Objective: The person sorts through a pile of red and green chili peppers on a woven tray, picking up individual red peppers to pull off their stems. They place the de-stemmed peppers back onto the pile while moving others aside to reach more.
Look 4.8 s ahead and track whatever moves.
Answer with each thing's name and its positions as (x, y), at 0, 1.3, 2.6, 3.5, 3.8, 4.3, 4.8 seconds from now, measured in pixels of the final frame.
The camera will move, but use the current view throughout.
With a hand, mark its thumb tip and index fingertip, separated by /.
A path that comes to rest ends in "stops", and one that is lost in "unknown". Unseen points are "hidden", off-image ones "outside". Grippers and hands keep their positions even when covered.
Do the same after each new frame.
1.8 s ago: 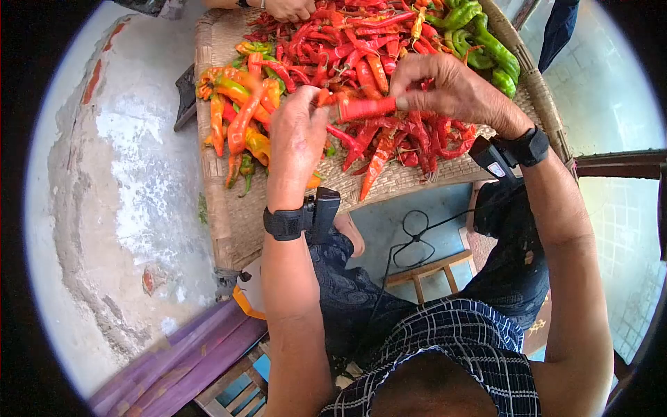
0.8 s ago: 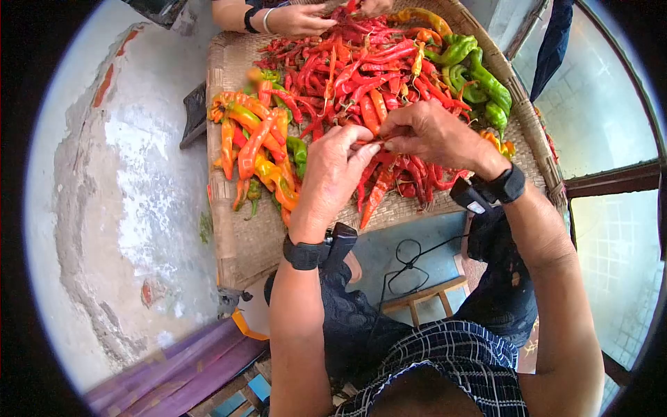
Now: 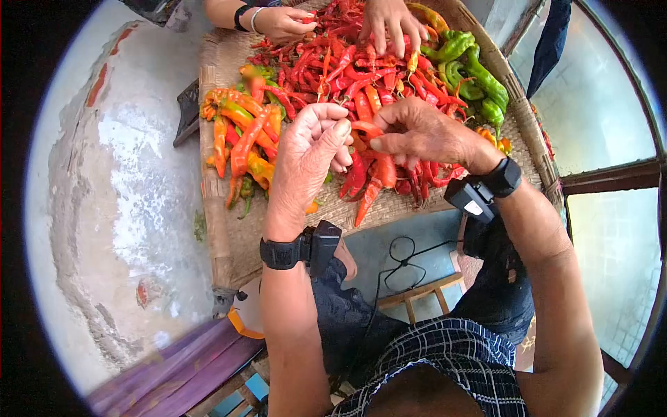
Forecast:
curved orange-red chili pepper: (375, 140) (359, 77) stops
tapered orange-red chili pepper: (369, 196) (369, 196) (369, 196) (383, 168) (385, 164) (387, 176) (392, 52)
slim orange chili pepper: hidden hidden hidden hidden hidden (362, 146) (381, 158)
glossy red chili pepper: hidden hidden hidden hidden hidden (359, 179) (363, 146)
left hand: (343, 118)/(345, 117) (345, 155)/(349, 134) (368, 159)/(370, 144) (383, 165)/(360, 151) (381, 167)/(366, 155) (348, 154)/(343, 150) (355, 158)/(345, 157)
right hand: (372, 145)/(380, 151) (384, 138)/(375, 125) (388, 122)/(383, 110) (402, 124)/(405, 128) (400, 70)/(394, 52) (397, 160)/(392, 153) (403, 75)/(396, 75)

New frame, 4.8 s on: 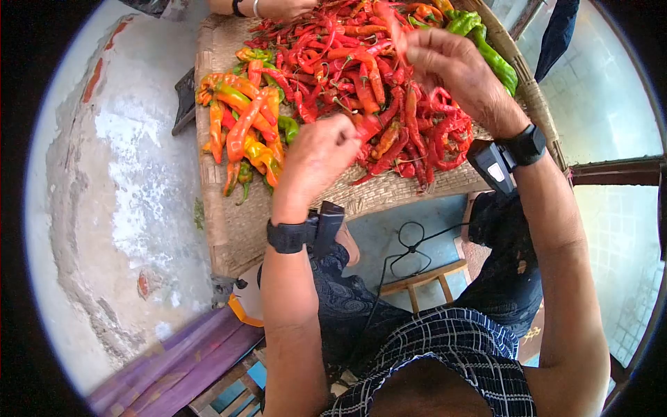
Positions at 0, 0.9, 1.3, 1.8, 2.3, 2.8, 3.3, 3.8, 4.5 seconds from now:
slim orange chili pepper: (387, 139) (387, 139) (387, 139) (387, 139) (387, 139) (387, 139) (387, 139) (387, 139) (405, 147)
glossy red chili pepper: (365, 127) (351, 118) (375, 100) (375, 95) hidden hidden hidden hidden hidden
plump long red chili pepper: hidden hidden hidden hidden (393, 110) (369, 101) (368, 123) (350, 44) hidden
left hand: (356, 140)/(346, 139) (354, 121)/(344, 114) (378, 117)/(368, 109) (360, 111)/(353, 107) (387, 128)/(379, 121) (362, 111)/(356, 107) (363, 105)/(360, 97) (373, 133)/(360, 123) (389, 133)/(382, 130)
right hand: (407, 52)/(399, 53) (399, 99)/(388, 84) (382, 104)/(378, 106) (396, 106)/(406, 106) (392, 82)/(398, 109) (412, 112)/(431, 120) (364, 125)/(373, 131) (423, 28)/(408, 18) (398, 145)/(397, 148)

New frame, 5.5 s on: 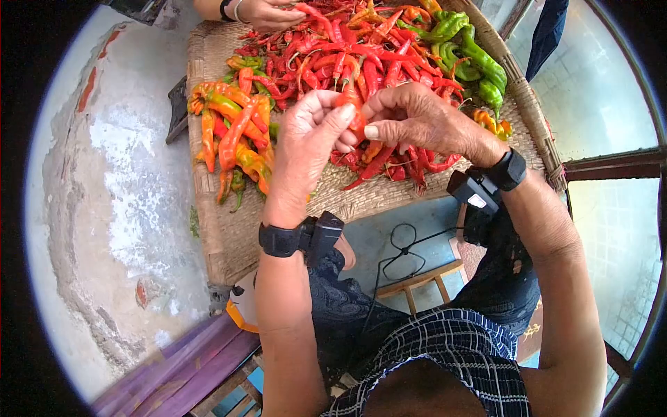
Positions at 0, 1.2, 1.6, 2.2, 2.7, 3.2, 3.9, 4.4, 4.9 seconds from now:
small red chili pepper: hidden (353, 132) (389, 102) hidden hidden hidden hidden hidden hidden
bent yellow-orange chili pepper: (372, 151) (372, 151) (372, 151) (359, 109) (383, 131) (375, 27) (375, 27) hidden hidden
large orange chili pepper: hidden hidden hidden hidden hidden (348, 96) (330, 89) (362, 116) (360, 39)
long pointed red chili pepper: (373, 168) (373, 168) (373, 168) (373, 168) (373, 168) (373, 168) (373, 168) (373, 168) (378, 149)
left hand: (343, 100)/(346, 101) (362, 127)/(357, 124) (317, 95)/(328, 100) (353, 121)/(351, 122) (367, 141)/(363, 138) (357, 124)/(352, 125) (312, 108)/(308, 87) (343, 115)/(343, 98) (383, 160)/(366, 155)
right hand: (366, 128)/(365, 122) (382, 134)/(370, 116) (380, 103)/(397, 121) (372, 87)/(368, 79) (376, 128)/(383, 137) (406, 112)/(394, 99) (420, 128)/(419, 127) (372, 133)/(372, 112) (402, 48)/(390, 26)

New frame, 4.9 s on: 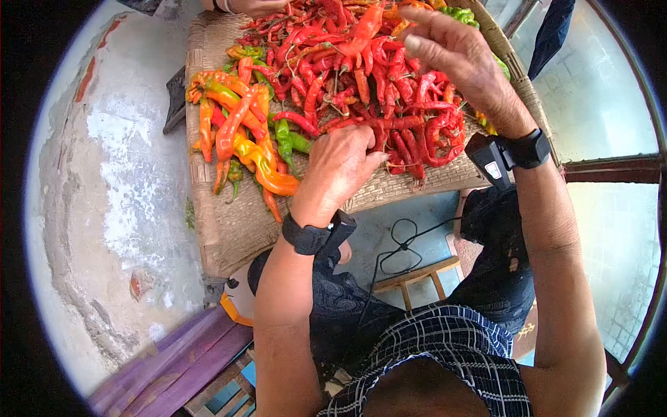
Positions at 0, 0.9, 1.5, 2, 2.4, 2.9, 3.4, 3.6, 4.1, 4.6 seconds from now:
long pointed red chili pepper: (379, 141) (388, 75) hidden hidden hidden hidden hidden hidden hidden hidden
short red chili pepper: hidden hidden hidden (424, 89) (395, 103) hidden hidden hidden hidden hidden
bright red chili pepper: hidden hidden hidden hidden hidden hidden (371, 94) (347, 120) hidden hidden
left hand: (383, 153)/(366, 147) (303, 63)/(299, 53) (382, 122)/(377, 124) (383, 109)/(377, 96) (402, 130)/(398, 134) (324, 59)/(294, 39) (365, 104)/(354, 87) (336, 108)/(335, 102) (343, 116)/(340, 111) (378, 111)/(376, 104)
right hand: (408, 40)/(396, 18) (413, 103)/(417, 108) (432, 84)/(433, 83) (435, 114)/(437, 105) (400, 123)/(407, 112) (452, 105)/(448, 93) (398, 109)/(398, 94) (387, 131)/(367, 101) (431, 88)/(409, 48) (425, 90)/(413, 73)

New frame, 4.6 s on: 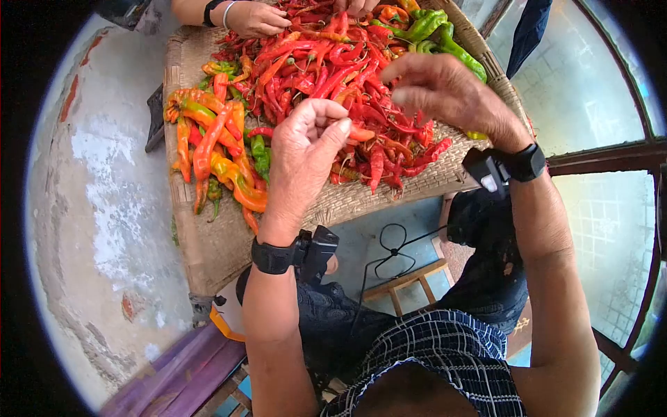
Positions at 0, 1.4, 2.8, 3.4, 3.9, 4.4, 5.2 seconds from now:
small orange-red chili pepper: (356, 132) (328, 125) (312, 103) (331, 109) (327, 113) hidden hidden
left hand: (348, 123)/(346, 116) (325, 110)/(319, 103) (316, 113)/(310, 98) (332, 121)/(328, 104) (334, 120)/(328, 109) (342, 124)/(340, 110) (351, 135)/(344, 126)
right hand: (396, 97)/(384, 81) (422, 129)/(421, 121) (394, 58)/(397, 57) (374, 26)/(363, 6) (391, 52)/(389, 46) (412, 4)/outside (424, 101)/(420, 92)

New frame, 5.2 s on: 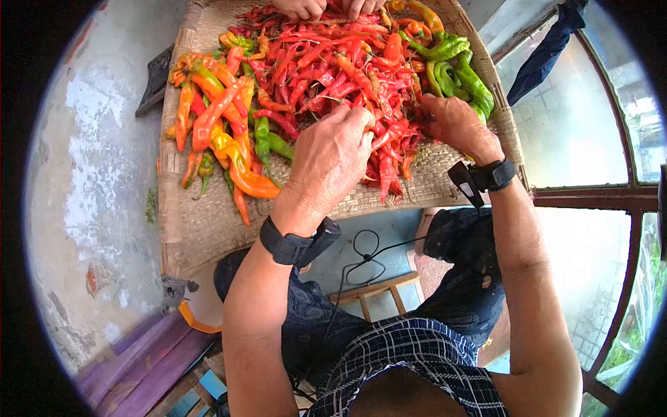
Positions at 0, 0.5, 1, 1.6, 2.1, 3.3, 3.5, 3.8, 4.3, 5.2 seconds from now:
straight red chili pepper: hidden (393, 132) (380, 118) (376, 112) (374, 112) (376, 107) (369, 107) (370, 104) hidden hidden
olive-yellow chili pepper: hidden hidden hidden hidden hidden (395, 89) (399, 95) (406, 105) (417, 124) (476, 45)
left hand: (367, 134)/(363, 124) (375, 149)/(371, 137) (365, 124)/(356, 118) (365, 125)/(357, 117) (363, 124)/(354, 115) (353, 123)/(342, 120) (353, 119)/(344, 113) (363, 114)/(358, 99) (355, 120)/(360, 96) (345, 105)/(351, 91)
right hand: (432, 117)/(430, 108) (443, 49)/(441, 28) (429, 101)/(423, 86) (409, 115)/(407, 103) (534, 53)/(546, 34) (422, 95)/(413, 76) (412, 104)/(404, 81) (397, 117)/(393, 99) (419, 62)/(415, 39) (458, 54)/(475, 38)

